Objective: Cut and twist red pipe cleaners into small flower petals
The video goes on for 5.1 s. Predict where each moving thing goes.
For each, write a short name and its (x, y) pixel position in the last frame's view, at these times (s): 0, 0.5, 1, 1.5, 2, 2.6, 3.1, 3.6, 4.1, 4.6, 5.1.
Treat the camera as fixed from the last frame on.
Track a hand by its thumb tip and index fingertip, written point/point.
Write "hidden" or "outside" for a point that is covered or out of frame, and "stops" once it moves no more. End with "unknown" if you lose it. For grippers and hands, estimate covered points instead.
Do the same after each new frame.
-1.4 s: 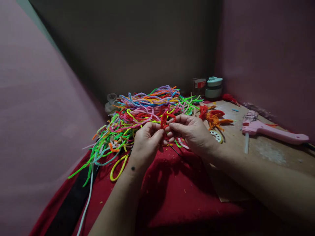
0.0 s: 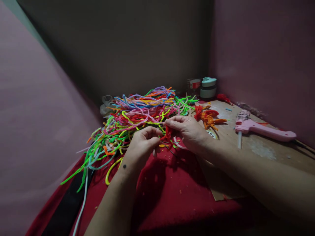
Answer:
red pipe cleaner petal: (168, 132) (168, 133) (163, 123) (158, 130) (159, 130) (158, 139) (159, 140) (158, 133) (159, 128) (157, 128) (155, 130)
left hand: (161, 142)/(162, 137) (169, 140)/(167, 143) (166, 133)/(167, 136) (156, 130)/(159, 126) (161, 130)/(161, 130) (156, 131)/(157, 136) (159, 133)/(159, 138) (156, 127)/(156, 134) (162, 138)/(158, 140) (159, 136)/(160, 133) (160, 139)/(158, 138)
right hand: (163, 120)/(167, 126) (163, 122)/(167, 129) (163, 123)/(163, 126) (156, 137)/(161, 144) (157, 138)/(164, 145) (157, 145)/(164, 149) (159, 145)/(165, 150) (157, 141)/(160, 146) (159, 136)/(164, 133) (158, 137)/(161, 138) (159, 139)/(162, 139)

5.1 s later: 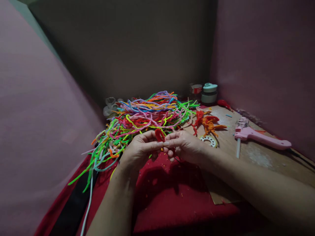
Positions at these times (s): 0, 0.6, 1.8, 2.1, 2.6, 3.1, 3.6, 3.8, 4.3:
red pipe cleaner petal: (159, 136) (162, 135) (160, 136) (159, 136) (160, 138) (160, 143) (172, 125) (172, 126) (178, 126)
left hand: (164, 144)/(162, 143) (165, 143)/(164, 143) (164, 138)/(166, 135) (165, 140)/(164, 143) (165, 141)/(164, 144) (162, 135)/(160, 141) (181, 141)/(178, 140) (174, 141)/(174, 145) (179, 141)/(179, 139)
right hand: (163, 145)/(166, 144) (164, 141)/(167, 140) (164, 145)/(167, 150) (162, 147)/(164, 146) (164, 147)/(165, 147) (160, 149)/(165, 149) (169, 131)/(174, 129) (169, 133)/(174, 130) (172, 126)/(179, 128)

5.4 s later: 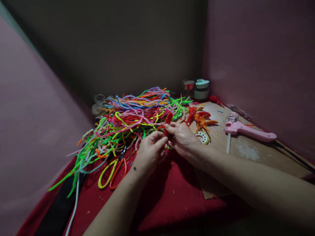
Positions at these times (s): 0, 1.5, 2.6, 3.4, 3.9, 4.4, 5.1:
red pipe cleaner petal: (167, 123) (167, 123) (167, 123) (163, 124) (161, 126) (158, 126) (155, 129)
left hand: (171, 138)/(168, 140) (172, 142)/(168, 151) (170, 146)/(168, 148) (161, 132)/(159, 133) (160, 132)/(157, 133) (160, 132)/(157, 134) (159, 136)/(157, 139)
right hand: (162, 125)/(168, 128) (162, 124)/(167, 124) (162, 125)/(166, 124) (160, 128)/(161, 127) (159, 134)/(161, 133) (160, 130)/(161, 127) (157, 133)/(161, 132)

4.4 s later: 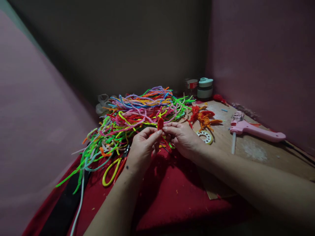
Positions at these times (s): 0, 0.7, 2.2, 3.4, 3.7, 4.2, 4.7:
left hand: (163, 131)/(160, 133) (162, 135)/(160, 138) (162, 136)/(159, 140) (161, 133)/(158, 137) (161, 133)/(158, 139) (161, 130)/(161, 136) (164, 133)/(162, 137)
right hand: (163, 129)/(164, 126) (160, 132)/(164, 131) (162, 135)/(161, 133) (159, 132)/(164, 131) (159, 132)/(164, 131) (160, 129)/(163, 129) (161, 131)/(165, 128)

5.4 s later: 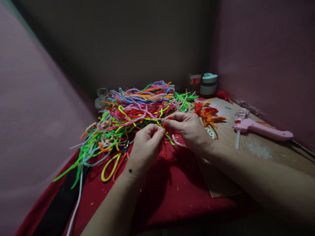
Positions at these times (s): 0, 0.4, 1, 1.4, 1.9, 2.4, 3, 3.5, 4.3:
red pipe cleaner petal: (165, 124) (166, 119) (159, 129) (159, 132) (157, 130) (163, 120) (168, 123) (172, 118) (168, 121)
left hand: (167, 129)/(164, 137) (166, 130)/(165, 132) (161, 130)/(164, 130) (159, 125)/(160, 128) (156, 123)/(160, 127) (158, 122)/(159, 124) (169, 135)/(167, 136) (169, 132)/(164, 138) (164, 128)/(162, 127)
right hand: (162, 121)/(164, 125) (162, 122)/(162, 124) (158, 139)/(165, 143) (155, 139)/(162, 145) (157, 139)/(164, 146) (161, 130)/(162, 128) (161, 130)/(163, 128) (165, 120)/(172, 125) (164, 125)/(165, 123)

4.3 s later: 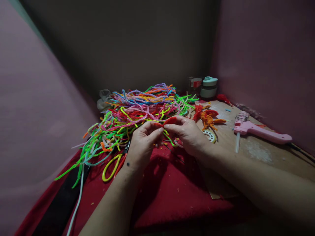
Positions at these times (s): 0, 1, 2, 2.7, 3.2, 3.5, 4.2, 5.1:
left hand: (165, 129)/(163, 128) (167, 131)/(167, 132) (167, 134)/(167, 135) (169, 136)/(168, 138) (170, 135)/(168, 136) (167, 134)/(168, 135) (166, 135)/(165, 137) (167, 132)/(166, 129)
right hand: (165, 127)/(166, 125) (166, 124)/(169, 133) (164, 127)/(167, 132) (164, 125)/(166, 130) (164, 125)/(168, 129) (165, 124)/(169, 129) (168, 121)/(171, 126) (165, 129)/(168, 134)

